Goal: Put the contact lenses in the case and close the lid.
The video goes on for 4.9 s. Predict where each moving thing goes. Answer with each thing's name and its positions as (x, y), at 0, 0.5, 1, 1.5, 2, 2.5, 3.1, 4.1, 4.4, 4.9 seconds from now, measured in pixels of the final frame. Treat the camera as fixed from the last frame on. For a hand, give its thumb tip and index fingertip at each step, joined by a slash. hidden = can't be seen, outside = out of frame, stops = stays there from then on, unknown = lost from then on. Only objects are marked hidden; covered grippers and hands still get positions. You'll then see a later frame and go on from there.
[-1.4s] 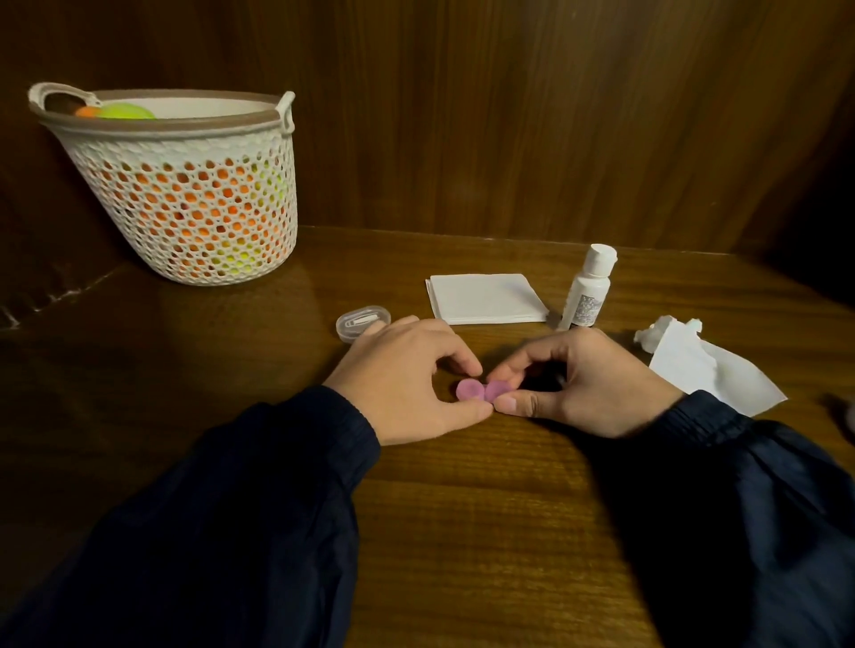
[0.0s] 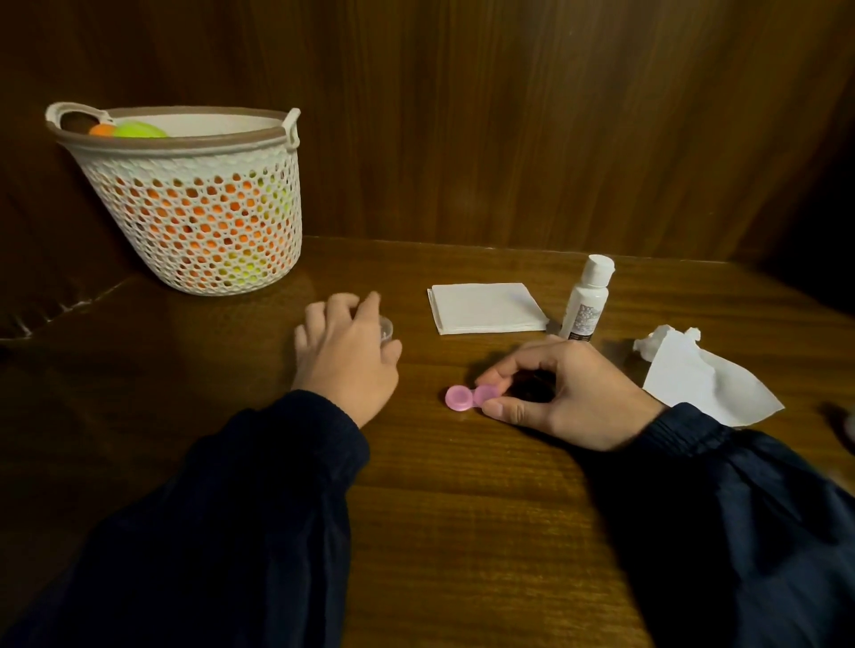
pink double contact lens holder: (473, 397) (473, 398) (473, 398) (473, 398) (473, 398) (473, 398) (490, 340) (474, 345) (483, 346) (485, 337)
clear plastic hinged case: (374, 329) (454, 336) (465, 356) (462, 344) (480, 354) (454, 333) (453, 340) (474, 334) (482, 337) (483, 333)
left hand: (396, 336)/(378, 289) (450, 343)/(457, 307) (466, 356)/(476, 331) (463, 345)/(473, 322) (471, 370)/(462, 291) (444, 347)/(433, 273) (445, 358)/(429, 279) (468, 353)/(450, 275) (472, 351)/(469, 289) (477, 349)/(474, 314)
right hand: (487, 407)/(479, 386) (501, 347)/(489, 312) (491, 362)/(479, 342) (490, 354)/(481, 331) (493, 316)/(488, 305) (500, 312)/(506, 302) (501, 350)/(499, 336) (488, 352)/(481, 331) (486, 370)/(501, 279) (492, 354)/(493, 310)

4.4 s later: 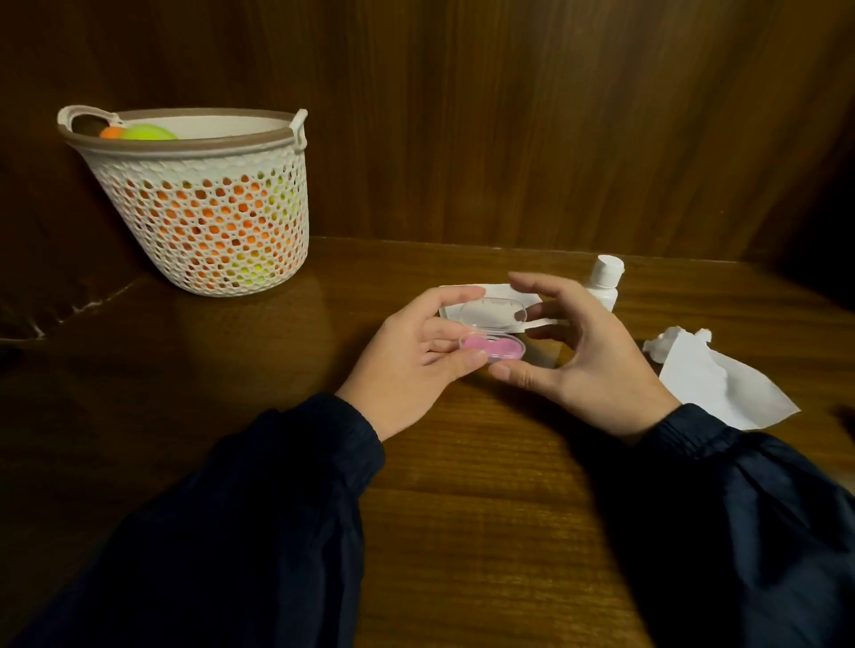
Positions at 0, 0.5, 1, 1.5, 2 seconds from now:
pink double contact lens holder: (492, 347) (494, 339) (495, 339) (487, 377) (489, 382)
clear plastic hinged case: (490, 338) (492, 335) (494, 338) (487, 374) (490, 379)
left hand: (481, 353)/(477, 290) (486, 351)/(482, 315) (482, 346)/(482, 325) (480, 381)/(480, 336) (447, 339)/(450, 349)
right hand: (494, 372)/(509, 280) (501, 356)/(502, 311) (502, 354)/(496, 325) (495, 394)/(491, 367) (526, 343)/(521, 338)

